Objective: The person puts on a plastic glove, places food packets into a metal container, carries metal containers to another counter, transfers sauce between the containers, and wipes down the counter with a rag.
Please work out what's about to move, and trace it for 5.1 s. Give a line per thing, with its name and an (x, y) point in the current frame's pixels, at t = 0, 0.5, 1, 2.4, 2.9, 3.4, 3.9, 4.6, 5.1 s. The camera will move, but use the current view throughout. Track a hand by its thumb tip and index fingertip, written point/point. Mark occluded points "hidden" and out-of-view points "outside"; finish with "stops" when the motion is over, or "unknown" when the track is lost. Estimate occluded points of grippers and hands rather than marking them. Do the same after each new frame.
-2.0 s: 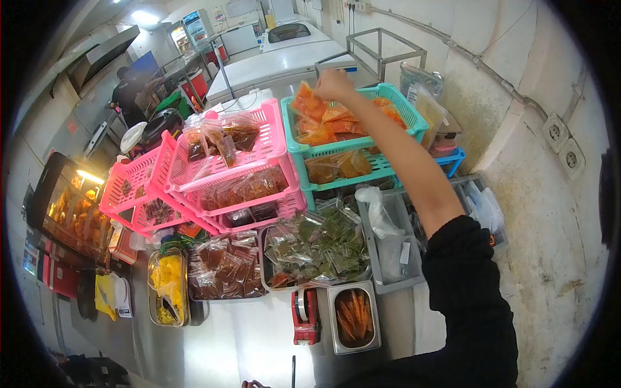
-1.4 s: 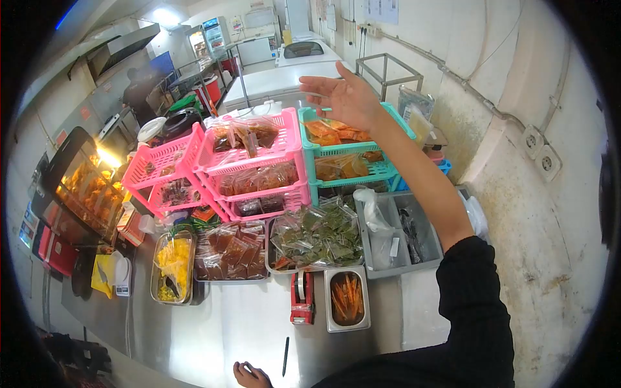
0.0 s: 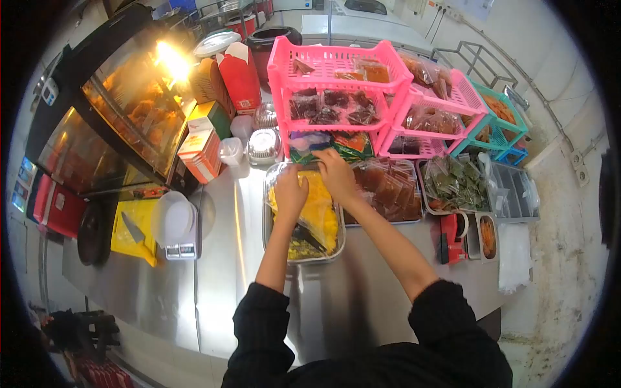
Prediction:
bunch of clear plastic gloves: (309, 143) (304, 138) (302, 142) (317, 144) (341, 167) (363, 214) (333, 250) (325, 130) (306, 146)
left hand: (304, 178)/(299, 166) (309, 161)/(306, 145) (299, 150)/(287, 136) (294, 146)/(302, 137) (344, 184)/(336, 165) (320, 238)/(321, 233) (322, 238)/(325, 232) (306, 161)/(301, 145) (300, 162)/(298, 163)
right hand: (319, 164)/(316, 155) (312, 148)/(312, 146) (320, 153)/(323, 140) (351, 135)/(346, 139) (339, 182)/(341, 169) (406, 190)/(407, 183) (328, 236)/(329, 224) (330, 141)/(331, 128) (315, 162)/(311, 157)

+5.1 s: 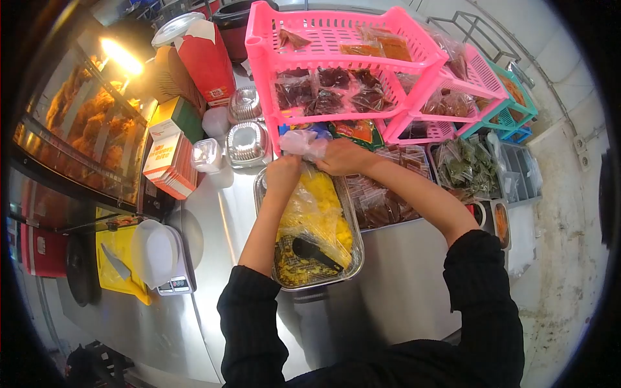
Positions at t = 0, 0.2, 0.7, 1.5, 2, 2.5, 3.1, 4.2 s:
clear plastic glove: hidden hidden hidden (472, 314) (500, 298) (499, 307) (483, 326) (512, 308)
left hand: (296, 163)/(294, 163) (298, 159)/(297, 156) (298, 164)/(297, 157) (448, 330)/(441, 291) (501, 305)/(496, 305) (486, 332)/(483, 329) (469, 353)/(458, 371) (509, 312)/(506, 312)
right hand: (318, 164)/(311, 157) (306, 148)/(308, 135) (304, 152)/(312, 148) (478, 314)/(473, 315) (517, 263)/(498, 283) (516, 292)/(506, 289) (494, 312)/(485, 306) (517, 307)/(515, 298)

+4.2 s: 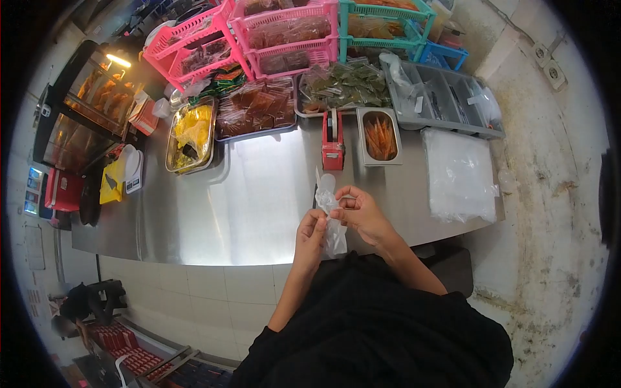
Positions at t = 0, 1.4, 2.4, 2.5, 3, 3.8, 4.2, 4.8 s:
clear plastic glove: (330, 213) (328, 191) (423, 160) (435, 155) hidden hidden hidden hidden
left hand: (324, 218)/(327, 221) (354, 237)/(357, 228) (431, 209)/(427, 198) (436, 203)/(438, 195) (448, 179)/(456, 167) (354, 210)/(349, 207) (356, 211)/(348, 207) (348, 219)/(340, 215)
right hand: (332, 211)/(337, 199) (361, 209)/(355, 213) (470, 168)/(439, 140) (478, 159)/(450, 135) (474, 69)/(447, 58) outside (394, 1)/outside outside

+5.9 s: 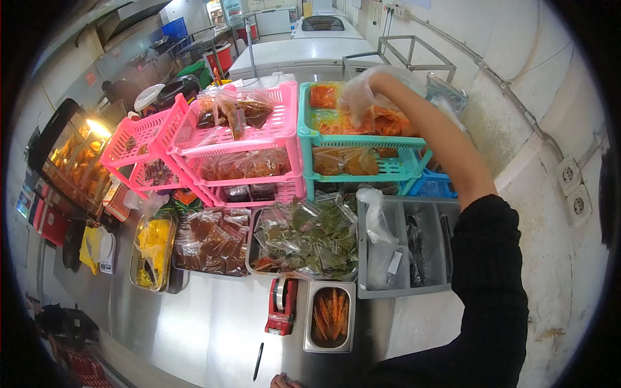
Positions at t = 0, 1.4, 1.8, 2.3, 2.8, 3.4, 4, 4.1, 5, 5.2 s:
orange food packet: (361, 120) (330, 74) (328, 100) (328, 100) (328, 100) hidden hidden hidden hidden hidden
orange food packet: hidden (406, 121) (412, 106) (415, 94) (412, 108) (333, 97) (333, 97) (333, 97) (333, 97) hidden
orange food packet: hidden hidden hidden hidden hidden (351, 120) (345, 119) (344, 119) (327, 112) (327, 109)
right hand: (362, 125)/(351, 116) (336, 69)/(336, 71) (407, 94)/(399, 97) (423, 86)/(416, 83) (422, 113)/(418, 100) (376, 117)/(369, 107) (362, 114)/(363, 109) (364, 116)/(363, 112) (324, 124)/(324, 118) (323, 116)/(323, 113)

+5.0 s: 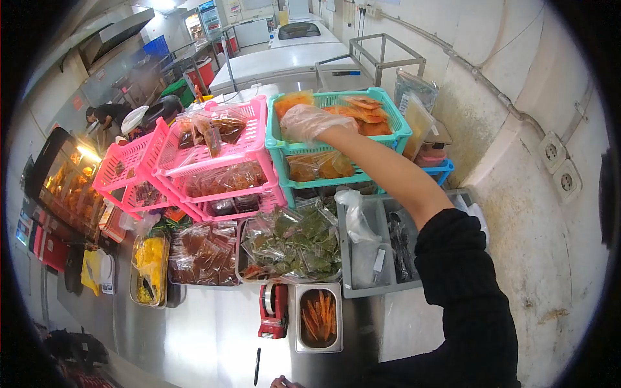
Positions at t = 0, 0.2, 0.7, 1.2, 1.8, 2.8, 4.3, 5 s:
orange food packet: (365, 104) (365, 104) (371, 94) (295, 106) (282, 124) (306, 132) stops
right hand: (291, 134)/(291, 128) (291, 126)/(292, 122) (374, 99)/(377, 98) (306, 96)/(305, 98) (299, 113)/(285, 101) (305, 121)/(309, 115) (296, 132)/(291, 122) (351, 116)/(366, 120)

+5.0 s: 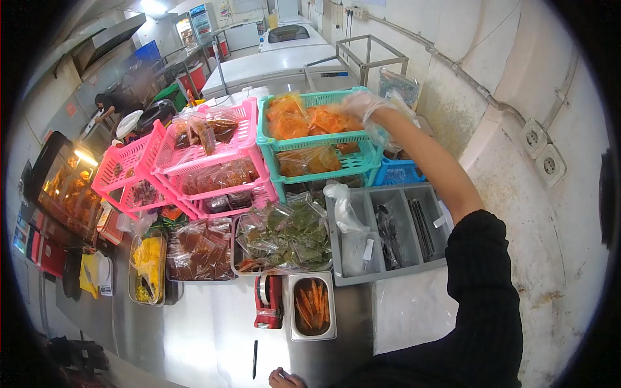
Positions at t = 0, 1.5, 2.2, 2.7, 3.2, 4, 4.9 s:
orange food packet: (347, 116) (348, 83) (329, 117) (321, 101) (293, 110) (285, 108) (285, 108)
orange food packet: hidden hidden hidden hidden (345, 113) (327, 116) (318, 97)
right hand: (334, 113)/(349, 117) (335, 86)/(342, 97) (329, 121)/(339, 111) (317, 98)/(319, 88) (288, 115)/(285, 106) (331, 118)/(340, 117) (319, 92)/(326, 91)

